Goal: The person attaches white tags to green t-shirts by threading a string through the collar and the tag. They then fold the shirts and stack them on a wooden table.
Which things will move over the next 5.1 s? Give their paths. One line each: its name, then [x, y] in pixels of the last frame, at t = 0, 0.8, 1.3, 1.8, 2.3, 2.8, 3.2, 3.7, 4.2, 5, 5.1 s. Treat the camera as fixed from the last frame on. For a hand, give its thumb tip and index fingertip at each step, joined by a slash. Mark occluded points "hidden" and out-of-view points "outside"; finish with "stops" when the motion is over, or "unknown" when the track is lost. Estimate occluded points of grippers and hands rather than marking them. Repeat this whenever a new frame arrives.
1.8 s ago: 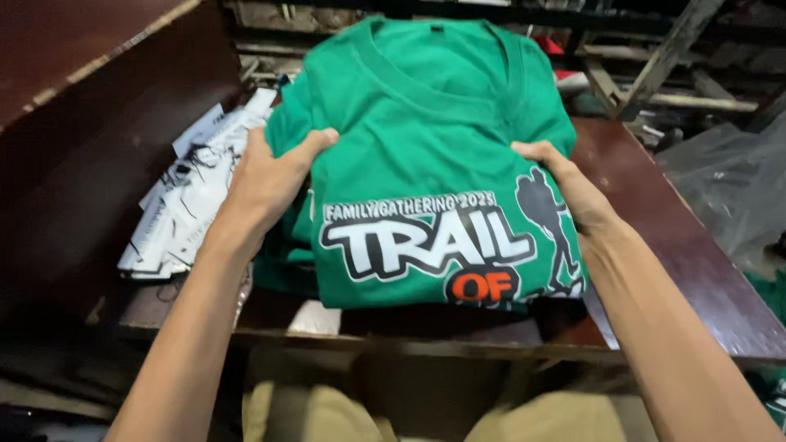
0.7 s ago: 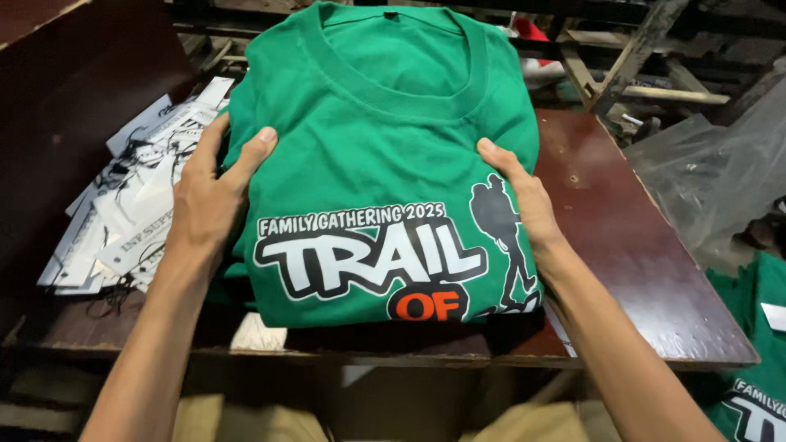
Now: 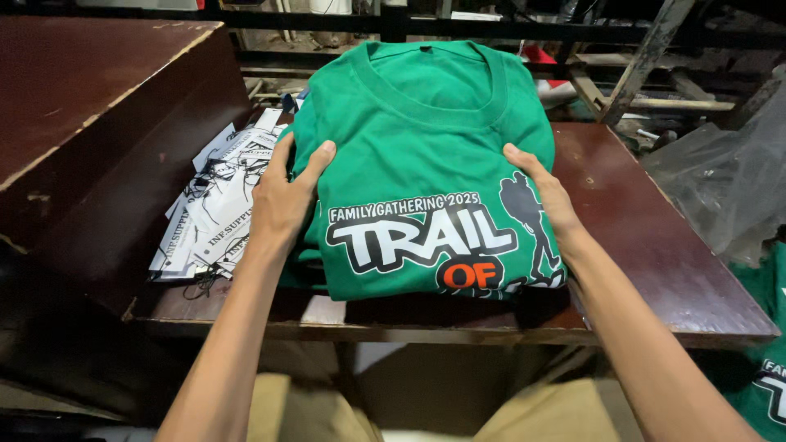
stack of folded green printed t-shirts: [425, 178] [428, 177] [426, 178] [427, 179] [426, 178] [431, 182] [431, 182] [408, 167] [399, 168] [397, 163] [402, 171]
left hand: [335, 144]/[297, 133] [357, 144]/[307, 134] [354, 149]/[304, 134] [347, 152]/[298, 142] [343, 148]/[294, 146] [346, 152]/[299, 150] [342, 150]/[296, 150] [331, 133]/[286, 125] [303, 140]/[249, 135] [312, 148]/[290, 155] [311, 155]/[286, 160]
right hand: [504, 147]/[502, 159] [497, 139]/[500, 165] [502, 134]/[505, 165] [501, 135]/[504, 167] [509, 146]/[503, 182] [511, 154]/[510, 174] [507, 161]/[512, 182] [486, 145]/[483, 176] [483, 145]/[523, 149] [496, 171]/[513, 192] [494, 173]/[513, 187]

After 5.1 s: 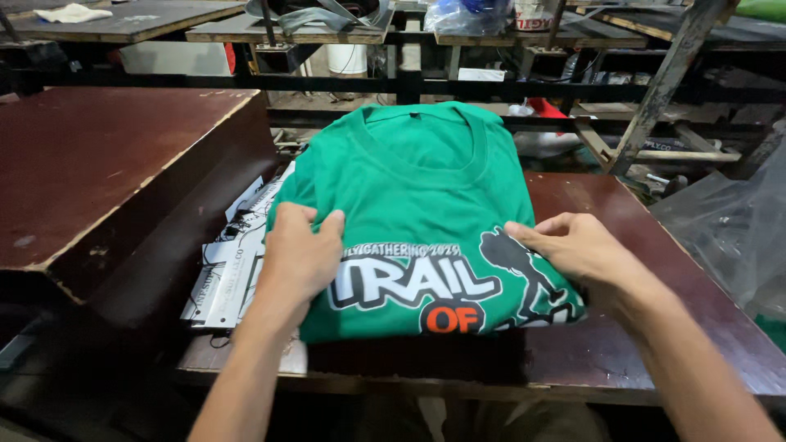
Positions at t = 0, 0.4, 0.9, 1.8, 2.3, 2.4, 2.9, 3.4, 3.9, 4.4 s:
stack of folded green printed t-shirts: [420, 226] [418, 240] [424, 245] [408, 254] stops
white paper hang tag: hidden hidden hidden hidden [265, 184] [263, 181] [262, 203] [253, 202] [247, 202] [248, 213]
left hand: [336, 211]/[311, 214] [337, 182]/[302, 192] [344, 181]/[320, 177] [269, 229]/[253, 231] [270, 216]/[269, 205] [263, 214]/[271, 206] [255, 193]/[269, 192] [247, 166]/[256, 154] [245, 167]/[256, 152] [258, 184]/[267, 169]
right hand: [508, 227]/[527, 240] [501, 199]/[513, 212] [494, 187]/[513, 182] [456, 189]/[469, 179] stops

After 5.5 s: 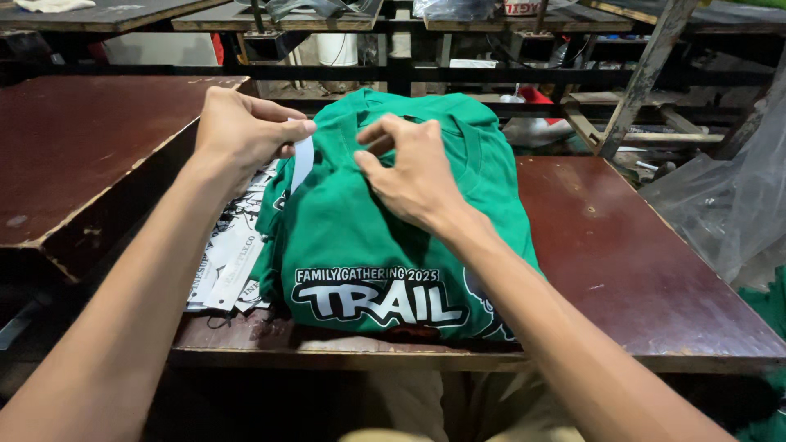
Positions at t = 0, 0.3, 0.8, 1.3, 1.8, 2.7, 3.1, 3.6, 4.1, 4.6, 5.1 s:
white paper hang tag: [302, 157] [297, 159] [303, 168] [303, 168] [271, 220] [288, 194] [286, 208] [314, 177] [327, 213] [367, 194] [368, 219]
thin black tag string: hidden hidden hidden hidden hidden hidden [257, 203] hidden hidden hidden [394, 217]
left hand: [319, 127]/[309, 124] [312, 132]/[306, 104] [310, 116]/[308, 121] [272, 183]/[291, 162] [253, 172]/[261, 167] [276, 199]/[281, 194] [249, 184]/[254, 176] [300, 151]/[305, 145] [368, 195]/[366, 181] [374, 196]/[376, 194] [394, 218]/[384, 221]
right hand: [357, 151]/[356, 147] [312, 127]/[316, 127] [320, 133]/[321, 138] [330, 136]/[331, 131] [277, 177]/[273, 190] [299, 151]/[309, 165] [293, 168]/[297, 180] [340, 153]/[341, 160] [369, 186]/[363, 181] [386, 170]/[380, 192] [391, 210]/[393, 218]

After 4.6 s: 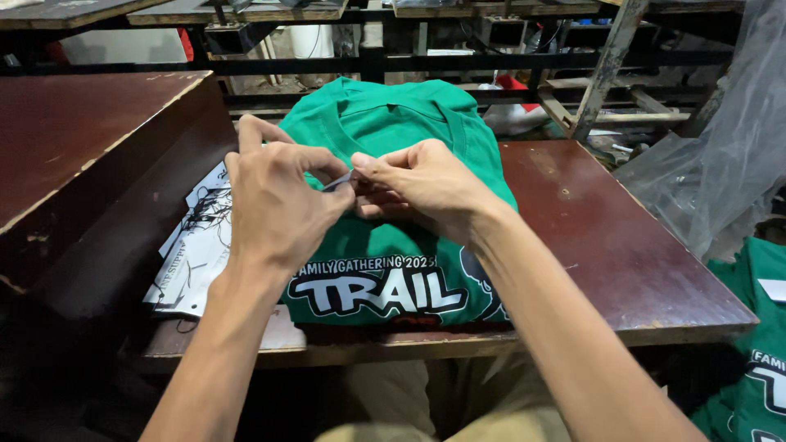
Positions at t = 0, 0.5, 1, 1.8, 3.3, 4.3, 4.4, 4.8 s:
white paper hang tag: [334, 184] [336, 210] [343, 210] [357, 241] [361, 238] [318, 240] [311, 240] [290, 240]
thin black tag string: hidden [363, 207] [372, 189] hidden [402, 175] [402, 168] [401, 169] [396, 170]
left hand: [341, 186]/[342, 184] [363, 208]/[352, 212] [368, 190]/[371, 187] [372, 191]/[377, 194] [380, 203]/[383, 206] [337, 203]/[336, 203] [330, 203]/[331, 204] [308, 206]/[308, 204]
right hand: [351, 158]/[348, 182] [358, 199]/[362, 208] [373, 167]/[372, 189] [373, 185]/[369, 192] [419, 150]/[411, 176] [458, 135]/[465, 148] [461, 134]/[469, 150] [464, 141]/[470, 156]

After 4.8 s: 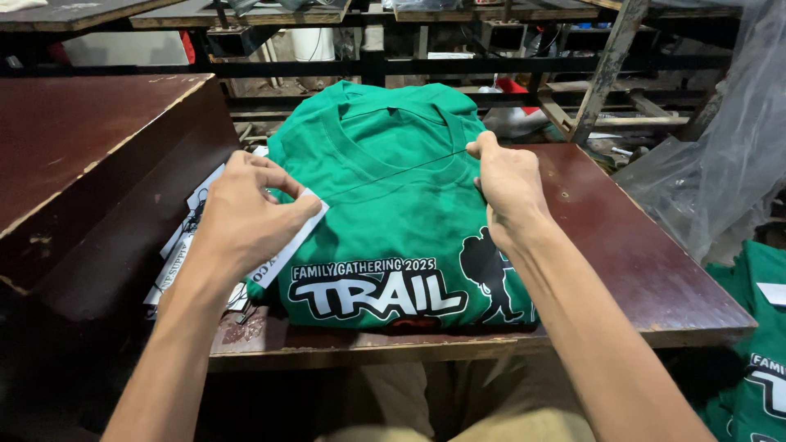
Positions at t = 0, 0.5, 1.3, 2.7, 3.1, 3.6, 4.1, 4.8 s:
white paper hang tag: [290, 243] [281, 235] [268, 224] stops
thin black tag string: [395, 173] [356, 172] [385, 127] [301, 183] stops
left hand: [308, 209]/[308, 207] [274, 193]/[272, 180] [379, 131]/[391, 116] [379, 113]/[379, 120] [378, 121]/[380, 125] [381, 122]/[381, 127] [382, 123]/[382, 124] [383, 117]/[386, 116]
right hand: [463, 145]/[469, 160] [422, 146]/[421, 152] [389, 120]/[387, 122] [393, 115]/[391, 108] [401, 119]/[398, 116] stops

